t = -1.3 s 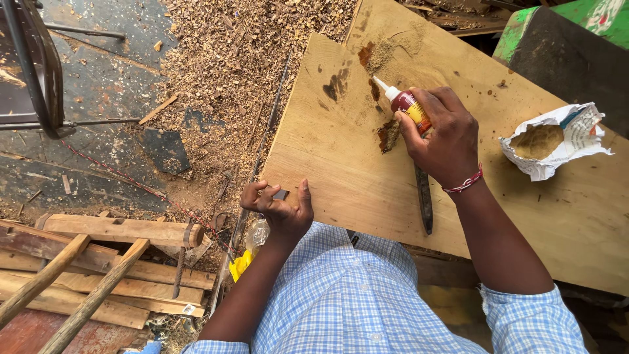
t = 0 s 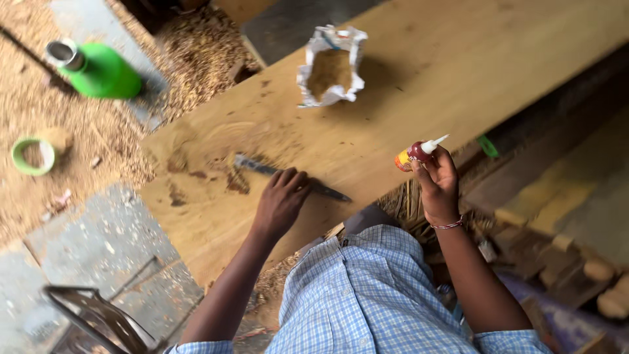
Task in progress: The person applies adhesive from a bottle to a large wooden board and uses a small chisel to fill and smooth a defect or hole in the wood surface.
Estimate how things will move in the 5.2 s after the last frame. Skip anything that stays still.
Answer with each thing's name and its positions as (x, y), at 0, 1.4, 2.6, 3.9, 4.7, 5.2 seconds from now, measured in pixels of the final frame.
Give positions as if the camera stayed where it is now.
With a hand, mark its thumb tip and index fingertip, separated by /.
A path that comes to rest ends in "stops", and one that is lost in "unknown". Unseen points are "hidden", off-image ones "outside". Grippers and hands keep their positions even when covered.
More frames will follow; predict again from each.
glue bottle with white nozzle: (417, 154) (597, 128) (459, 56) (450, 64) stops
flat steel chisel: (293, 178) outside outside outside outside outside
left hand: (302, 197)/(311, 182) outside outside (542, 22)/(540, 8) (520, 43)/(519, 31) (519, 42)/(518, 29)
right hand: (415, 163)/(423, 145) (584, 143)/(589, 135) (449, 77)/(458, 47) (593, 9)/outside outside outside

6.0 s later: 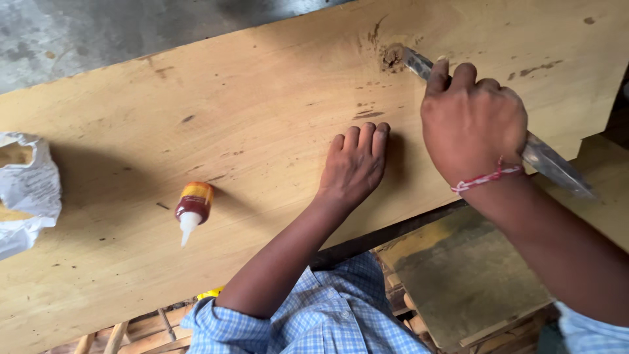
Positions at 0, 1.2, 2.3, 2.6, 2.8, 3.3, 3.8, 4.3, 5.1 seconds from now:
flat steel chisel: (496, 125) (493, 37) (508, 58) (503, 51) (508, 52) (501, 42) (473, 52) (493, 23) outside
left hand: (375, 147)/(379, 125) (480, 160)/(481, 117) (357, 136)/(337, 123) (349, 135)/(332, 122) (322, 131)/(310, 118) (310, 125)/(292, 117) (311, 124)/(294, 116) (312, 121)/(294, 112) (304, 122)/(287, 117)
right hand: (442, 89)/(446, 64) (500, 18)/(477, 31) (444, 73)/(443, 54) (420, 56)/(437, 43) (419, 57)/(440, 48) (412, 52)/(432, 43) (414, 55)/(414, 52) (405, 43)/(428, 30) (449, 4)/outside

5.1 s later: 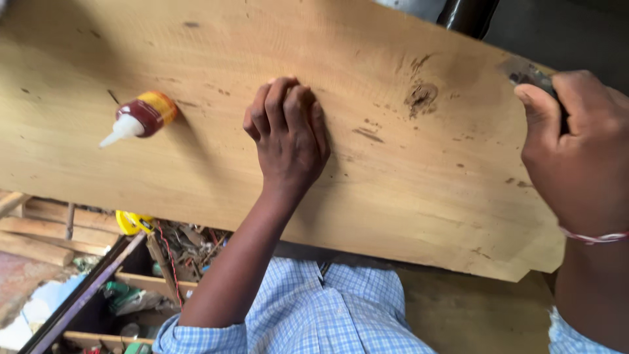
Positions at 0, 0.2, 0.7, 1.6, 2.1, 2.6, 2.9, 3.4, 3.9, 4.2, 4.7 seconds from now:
flat steel chisel: (565, 103) (528, 149) (534, 150) (564, 34) (543, 74) (536, 93) (564, 134) (433, 287) (503, 234) (603, 171) (613, 171)
left hand: (314, 104)/(301, 85) (315, 101)/(302, 82) (314, 103)/(303, 83) (316, 101)/(302, 80) (314, 101)/(300, 81) (311, 98)/(295, 78) (307, 102)/(289, 80) (382, 269)/(382, 245) (425, 270)/(433, 235) (355, 106)/(344, 74) (347, 111)/(328, 87)
right hand: (535, 99)/(549, 104) (446, 123)/(464, 120) (472, 114)/(487, 122) (466, 105)/(490, 103) (503, 65)/(529, 86) (485, 78)/(516, 79) (529, 152)/(505, 153) (451, 318)/(458, 272) (583, 216)/(529, 248) outside/(608, 176) outside

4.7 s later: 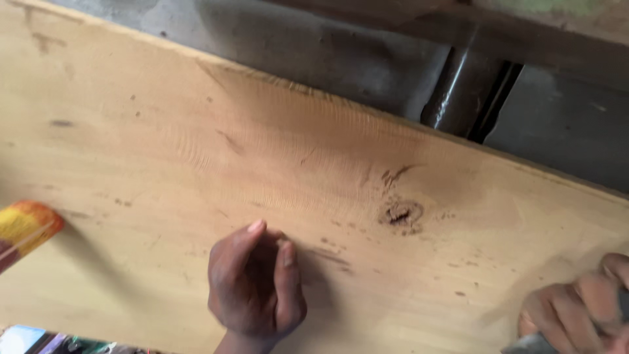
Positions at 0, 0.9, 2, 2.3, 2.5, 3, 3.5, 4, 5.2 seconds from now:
flat steel chisel: (585, 325) (505, 241) (502, 221) (479, 226) (514, 214) (459, 220) (489, 224) (462, 190) (488, 219)
left hand: (279, 244)/(250, 227) (296, 228)/(287, 215) (299, 222)/(289, 204) (300, 224)/(291, 207) (300, 222)/(287, 204) (302, 224)/(289, 205) (299, 219)/(283, 201) (298, 220)/(279, 202) (303, 223)/(284, 209)
right hand: (627, 296)/(627, 276) (619, 244)/(535, 251) (587, 203)/(514, 234) (543, 224)/(485, 236) (536, 205)/(482, 222) (529, 200)/(475, 219) (529, 192)/(485, 209) (518, 181)/(491, 206) (524, 167)/(494, 193)

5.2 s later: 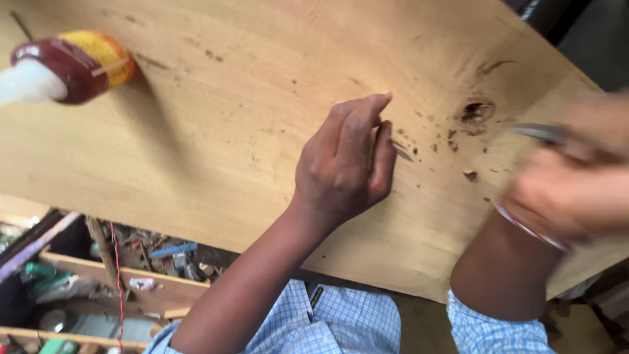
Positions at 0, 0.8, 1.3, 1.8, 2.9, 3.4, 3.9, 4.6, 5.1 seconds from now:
flat steel chisel: (575, 143) (567, 191) (589, 209) (572, 253) (608, 227) outside (586, 223) (600, 227) (600, 212)
left hand: (383, 121)/(381, 93) (424, 167)/(397, 94) (371, 160)/(367, 109) (316, 139)/(274, 106) (302, 27)/(303, 7) (305, 37)/(306, 18) (311, 39)/(313, 21) (308, 36)/(307, 12) (316, 33)/(311, 12)
right hand: outside/(590, 116) outside/(608, 189) outside outside outside/(628, 279) (609, 190)/(537, 205) (597, 192)/(539, 203) outside/(578, 231) outside/(562, 175)

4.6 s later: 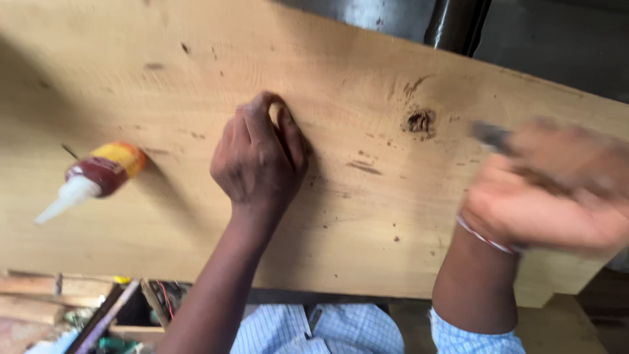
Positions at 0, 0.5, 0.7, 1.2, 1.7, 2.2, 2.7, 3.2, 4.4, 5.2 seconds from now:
flat steel chisel: (555, 172) (551, 161) (550, 140) (557, 136) (550, 137) (541, 130) (540, 113) (539, 118) (544, 82) (594, 91)
left hand: (277, 104)/(270, 91) (280, 101)/(272, 91) (280, 96)/(273, 87) (275, 107)/(266, 95) (276, 107)/(266, 97) (276, 107)/(265, 95) (276, 108)/(263, 98) (265, 110)/(253, 101) (260, 111)/(246, 99) (258, 111)/(242, 100)
right hand: (614, 145)/(545, 181) (568, 101)/(513, 140) (559, 106)/(511, 140) (577, 107)/(528, 147) (542, 111)/(514, 140) (536, 102)/(510, 136) (544, 93)/(520, 133) (512, 102)/(502, 127) (526, 52)/(504, 107) (528, 70)/(499, 118)

